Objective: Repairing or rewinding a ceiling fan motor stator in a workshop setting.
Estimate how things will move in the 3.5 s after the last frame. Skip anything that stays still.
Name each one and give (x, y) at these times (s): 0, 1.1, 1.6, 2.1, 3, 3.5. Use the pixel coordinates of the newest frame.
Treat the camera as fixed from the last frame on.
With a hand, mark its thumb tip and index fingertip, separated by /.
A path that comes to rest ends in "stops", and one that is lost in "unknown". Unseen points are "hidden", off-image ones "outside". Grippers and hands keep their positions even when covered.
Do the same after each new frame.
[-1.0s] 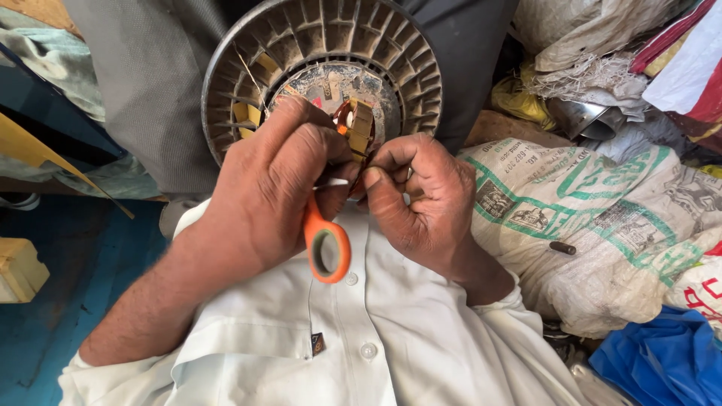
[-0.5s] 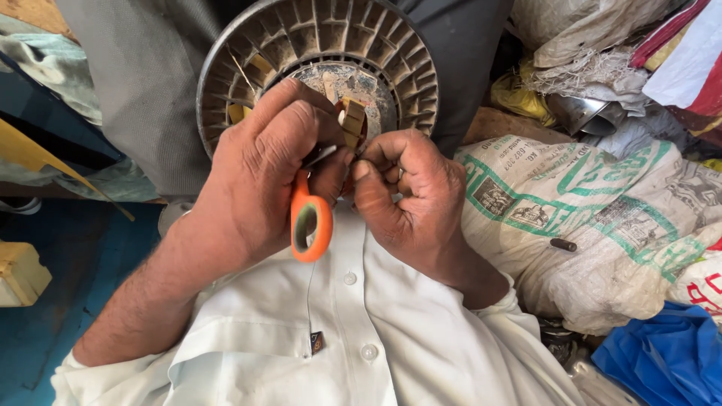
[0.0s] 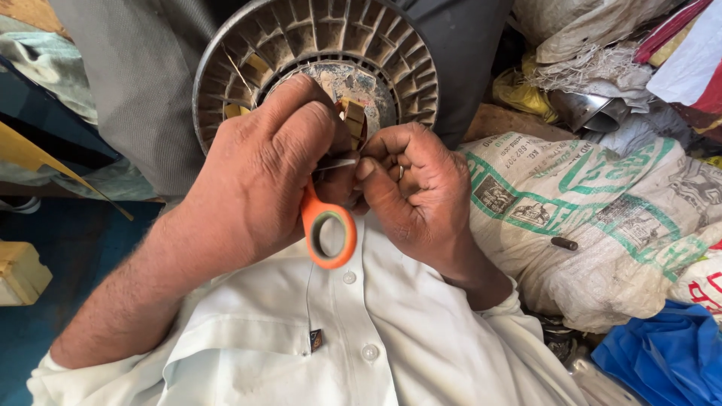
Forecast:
orange-handled scissors: (322, 210) (265, 234) (304, 221) (230, 221) (274, 223) (267, 219)
fan stator with copper windings: (341, 135) (316, 159) (321, 160) (330, 173) (323, 187) (329, 184)
left hand: (349, 175)/(326, 141) (321, 193)/(308, 164) (342, 207)/(306, 188) (311, 194)/(305, 185) (316, 212)/(304, 192) (311, 207)/(295, 193)
right hand: (366, 161)/(369, 154) (370, 164)/(372, 157) (374, 174)/(378, 161) (388, 169)/(392, 157) (367, 208)/(353, 195) (383, 218)/(387, 221)

